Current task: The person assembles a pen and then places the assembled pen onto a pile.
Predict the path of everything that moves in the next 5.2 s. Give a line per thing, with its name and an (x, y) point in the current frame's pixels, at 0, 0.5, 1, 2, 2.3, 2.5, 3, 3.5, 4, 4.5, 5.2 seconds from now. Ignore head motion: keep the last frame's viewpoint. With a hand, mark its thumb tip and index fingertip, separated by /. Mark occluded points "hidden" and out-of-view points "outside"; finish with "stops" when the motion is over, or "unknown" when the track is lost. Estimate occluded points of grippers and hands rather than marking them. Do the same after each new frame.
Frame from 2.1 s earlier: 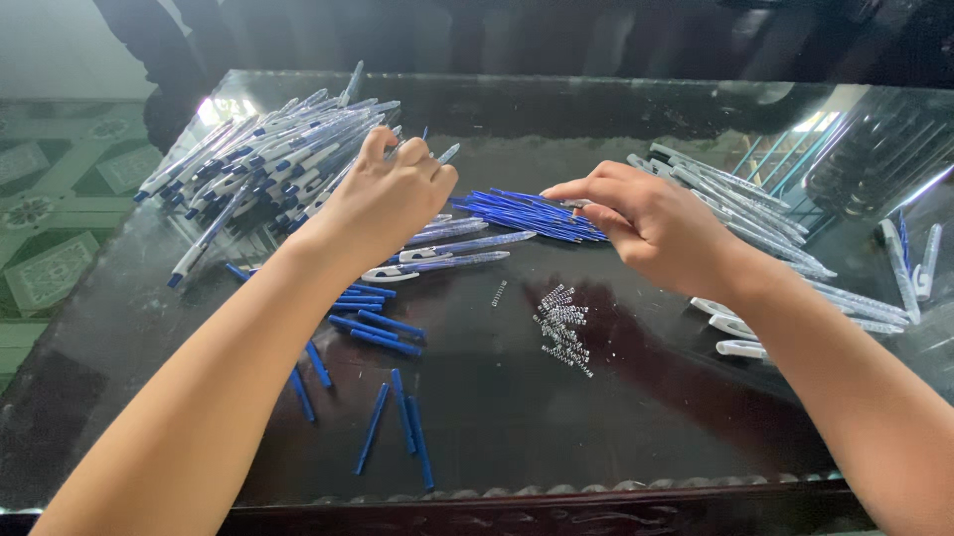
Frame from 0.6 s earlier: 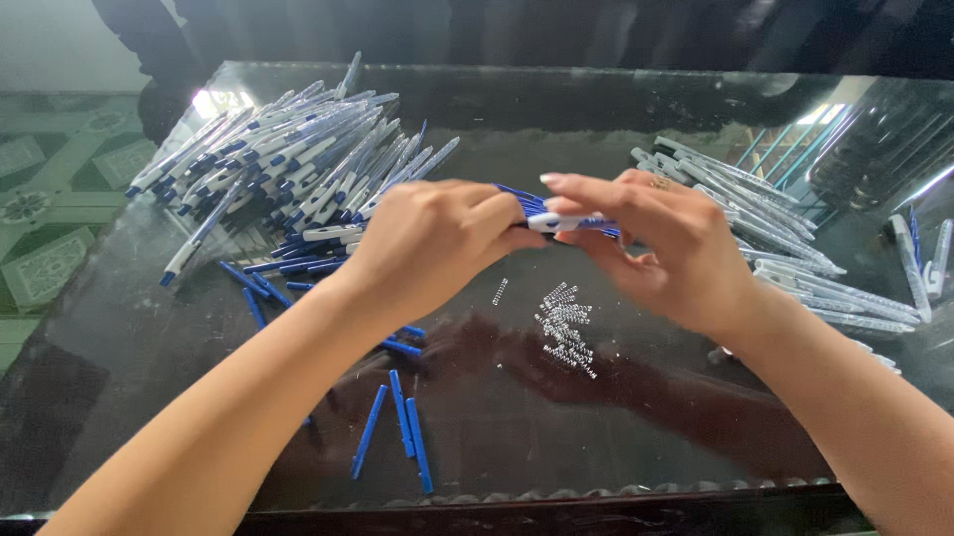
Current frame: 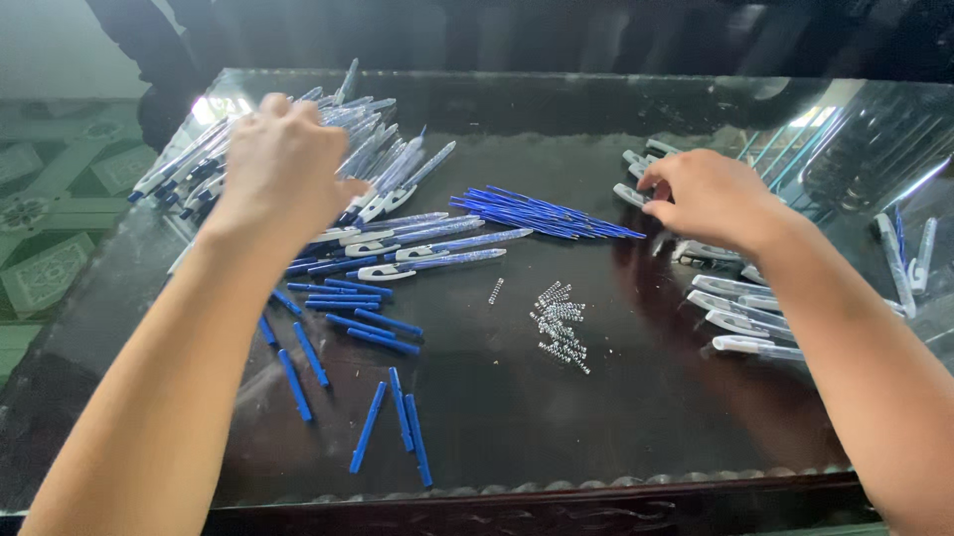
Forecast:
clear pen barrel with white clip: (656, 207) (592, 202) (582, 233) (555, 250) (591, 199) (593, 203) (633, 196) (628, 189) (616, 205) (577, 227) (584, 237)
small metal spring: (496, 290) (508, 263) (521, 232) hidden hidden hidden hidden hidden hidden hidden hidden
thin blue ink refill: hidden hidden hidden hidden hidden hidden (543, 203) (535, 189) (544, 202) (520, 227) (518, 240)
left hand: (371, 191)/(316, 173) (501, 296)/(477, 275) (512, 242)/(507, 248) (545, 223)/(530, 200) (513, 181)/(512, 213) (517, 197)/(512, 224) (472, 226)/(497, 208) (485, 192)/(485, 198) (500, 200)/(501, 208) (481, 249)/(444, 234) (417, 266)/(419, 266)
right hand: (650, 207)/(644, 192) (593, 202)/(579, 200) (560, 252)/(554, 253) (533, 267)/(527, 266) (563, 226)/(576, 210) (572, 216)/(577, 213) (582, 210)/(578, 211) (580, 200)/(572, 207) (568, 222)/(555, 227) (577, 239)/(533, 223) (566, 240)/(530, 236)

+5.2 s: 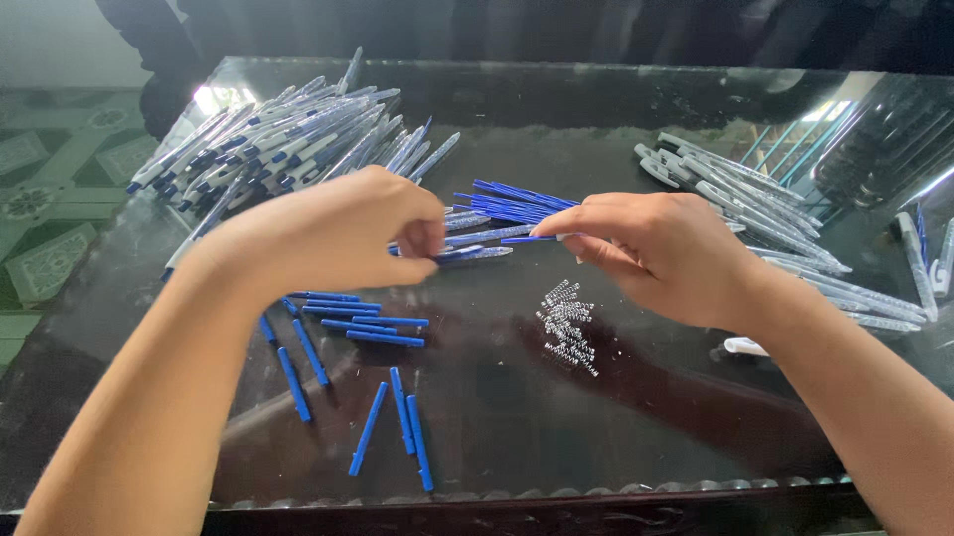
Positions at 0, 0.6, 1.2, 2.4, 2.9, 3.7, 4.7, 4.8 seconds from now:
clear pen barrel with white clip: (599, 238) (601, 240) (592, 237) (579, 224) (579, 223) (572, 221) (578, 218) (500, 158)
blue plastic plunger tube: (444, 256) (473, 253) (518, 222) (502, 207) hidden hidden hidden hidden
left hand: (424, 266)/(426, 266) (441, 259)/(442, 265) (512, 245)/(501, 227) (499, 207)/(470, 218) (507, 220)/(484, 239) (520, 189)/(488, 271) (502, 204)/(502, 219) (420, 170)/(430, 172)
right hand: (580, 241)/(541, 236) (594, 246)/(541, 237) (565, 254)/(547, 222) (580, 245)/(562, 227) (582, 242)/(562, 218) (583, 239)/(557, 209) (582, 236)/(562, 181) (618, 192)/(616, 132)

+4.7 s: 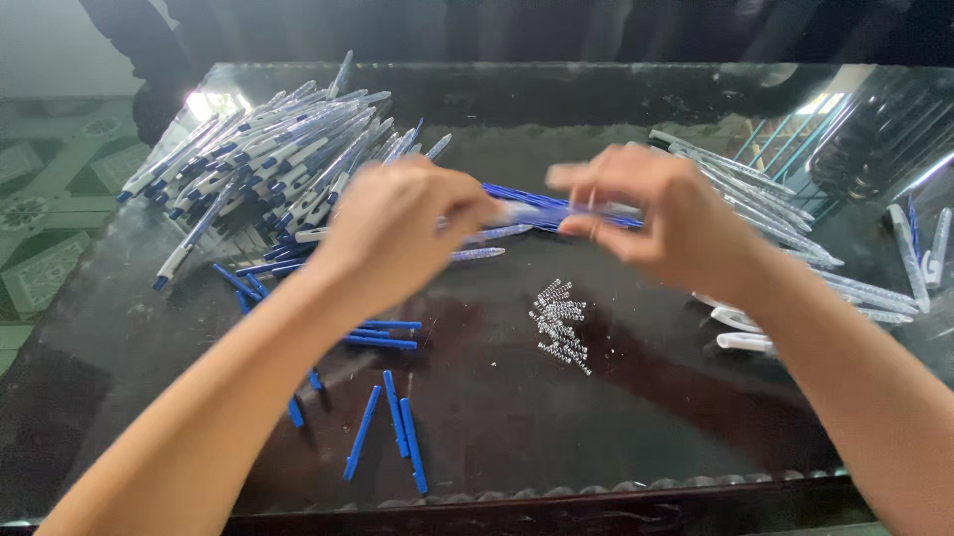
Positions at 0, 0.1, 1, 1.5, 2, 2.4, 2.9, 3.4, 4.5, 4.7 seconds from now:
clear pen barrel with white clip: (563, 216) (486, 157) hidden hidden hidden hidden hidden hidden hidden hidden
clear pen barrel with white clip: hidden hidden (649, 162) (595, 262) (589, 261) (581, 262) (585, 210) (607, 196) (615, 201) (602, 209)
left hand: (487, 203)/(489, 219) (406, 172)/(416, 173) (535, 305)/(536, 294) (512, 282)/(516, 283) (507, 273)/(508, 281) (509, 278)/(513, 285) (512, 282)/(503, 277) (498, 267)/(503, 260) (497, 225)/(496, 233) (486, 192)/(496, 205)
right hand: (567, 234)/(546, 179) (603, 189)/(600, 129) (629, 161)/(620, 155) (571, 285)/(549, 278) (565, 284)/(539, 277) (557, 283)/(531, 270) (575, 221)/(551, 220) (577, 218)/(582, 209) (560, 228)/(565, 224) (576, 225)/(545, 209)

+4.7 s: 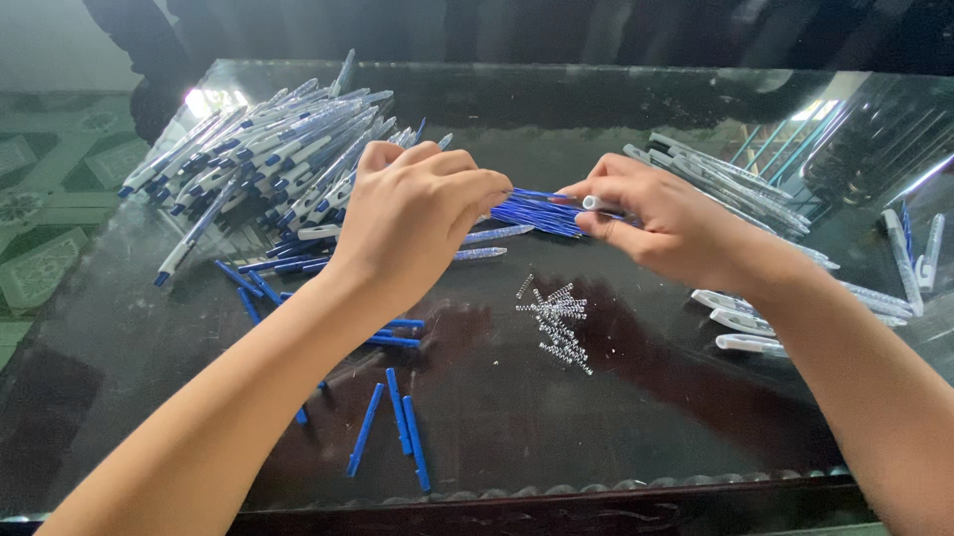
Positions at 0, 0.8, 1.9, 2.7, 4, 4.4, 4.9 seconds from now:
clear pen barrel with white clip: (607, 205) (589, 236) (590, 226) (586, 219) (580, 232) (586, 236) (367, 130)
thin blue ink refill: (544, 195) (492, 235) (506, 229) hidden hidden hidden hidden
blue plastic plunger tube: hidden hidden (443, 236) (456, 218) (525, 233) hidden hidden
left hand: (495, 187)/(504, 200) (351, 295)/(350, 267) (418, 243)/(424, 248) (437, 232)/(436, 241) (546, 255)/(506, 255) (557, 239)/(515, 276) (349, 128)/(311, 143)
right hand: (581, 221)/(550, 206) (556, 241)/(541, 235) (563, 235)/(548, 229) (572, 214)/(564, 211) (552, 238)/(550, 212) (557, 232)/(553, 221) (653, 185)/(652, 159)

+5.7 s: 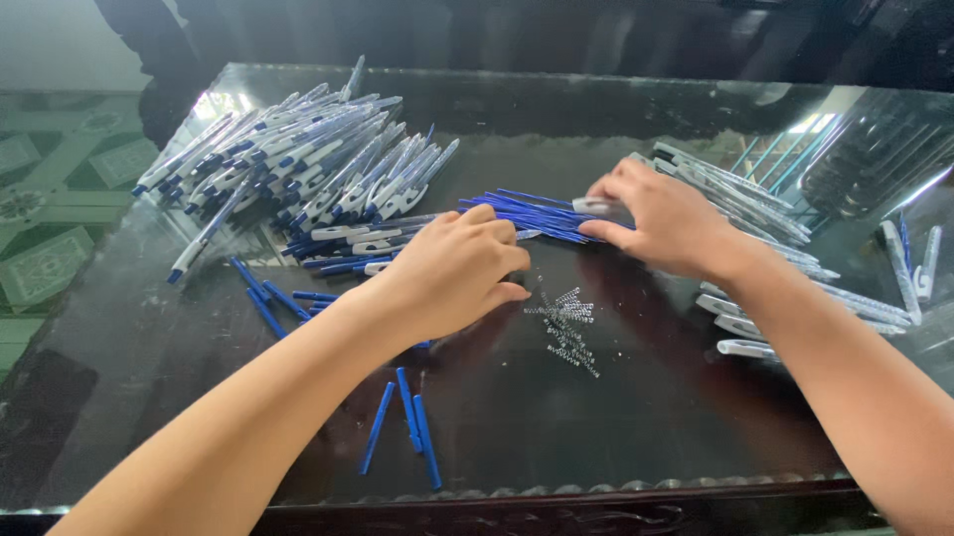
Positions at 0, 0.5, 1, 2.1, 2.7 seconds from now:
clear pen barrel with white clip: (607, 207) (627, 209) (596, 241) (587, 217) (588, 219)
small metal spring: (540, 286) (539, 269) (539, 251) hidden hidden
left hand: (521, 298)/(514, 275) (536, 296)/(530, 289) (539, 265)/(527, 259) (521, 228)/(524, 225) (510, 250)/(509, 237)
right hand: (587, 231)/(596, 206) (611, 232)/(614, 218) (574, 259)/(545, 247) (555, 256)/(576, 243) (590, 237)/(589, 220)

